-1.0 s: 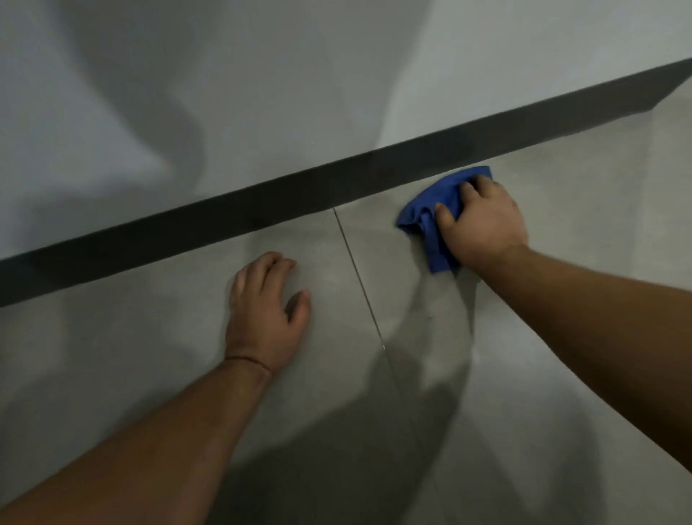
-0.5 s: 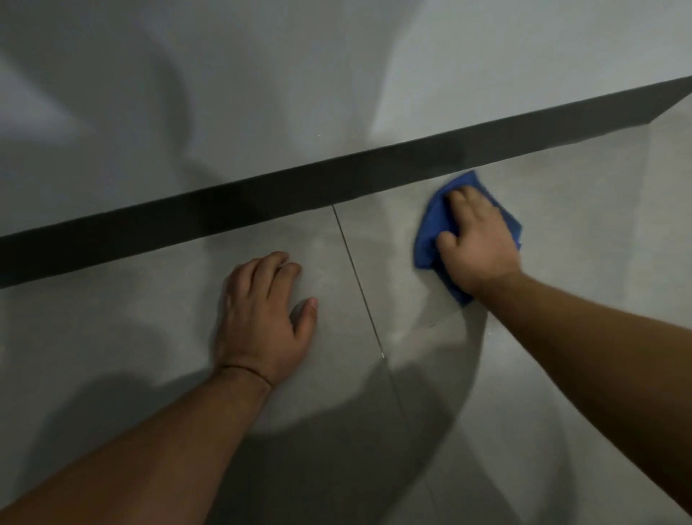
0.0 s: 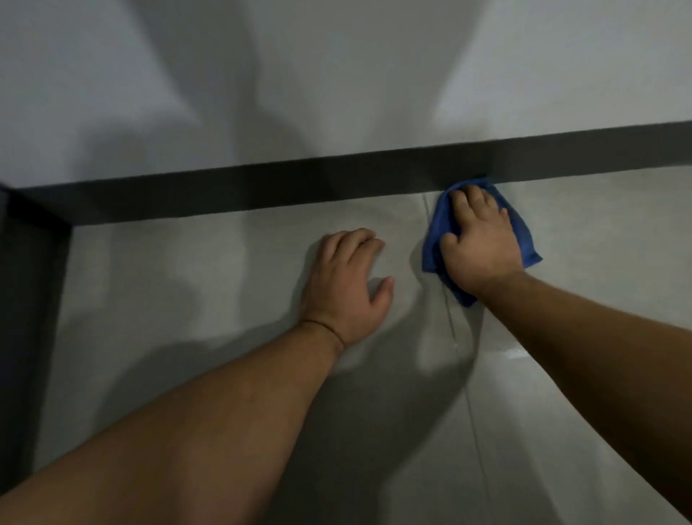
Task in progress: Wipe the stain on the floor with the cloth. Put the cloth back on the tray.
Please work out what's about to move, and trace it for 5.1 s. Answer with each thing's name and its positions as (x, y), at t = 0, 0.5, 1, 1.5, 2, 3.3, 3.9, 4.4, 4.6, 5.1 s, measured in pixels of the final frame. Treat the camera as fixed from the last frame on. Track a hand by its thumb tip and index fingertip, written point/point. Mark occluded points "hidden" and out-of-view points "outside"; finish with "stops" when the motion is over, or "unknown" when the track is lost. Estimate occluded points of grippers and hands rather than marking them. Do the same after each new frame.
blue cloth: (476, 236) (388, 243) (307, 245) (328, 247) (391, 252) (530, 229) (465, 267) outside hidden hidden
left hand: (389, 278)/(376, 245) (249, 287)/(240, 264) (241, 290)/(239, 260) (245, 290)/(242, 257) (247, 291)/(243, 260) (317, 272)/(294, 251) (415, 256)/(423, 239) unknown
right hand: (448, 235)/(455, 195) (361, 249)/(361, 208) (272, 246)/(267, 210) (291, 240)/(302, 207) (353, 248)/(357, 213) (558, 216)/(572, 197) (483, 227)/(472, 216) unknown

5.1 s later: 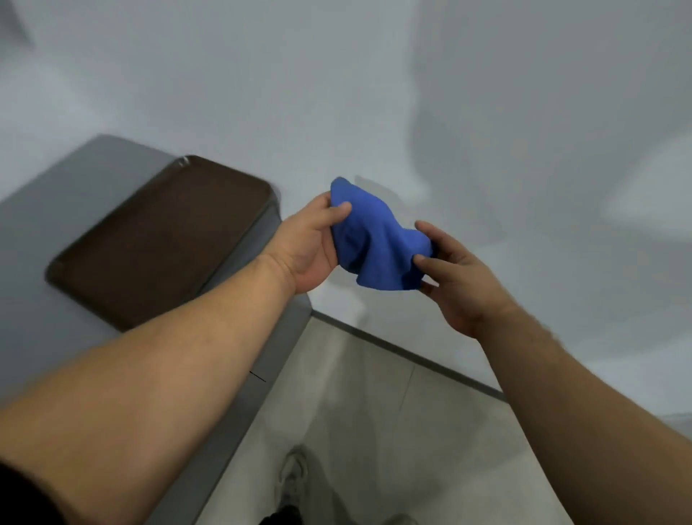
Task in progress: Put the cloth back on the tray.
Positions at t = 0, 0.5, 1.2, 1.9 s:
blue cloth: (376, 240) (253, 218) (219, 216) (227, 217)
left hand: (353, 211)/(362, 204) (205, 221)/(190, 149) (179, 215)/(185, 220) (218, 240)/(220, 231)
right hand: (415, 262)/(418, 228) (297, 230)/(290, 198) (230, 182)/(244, 177) (246, 206)/(246, 202)

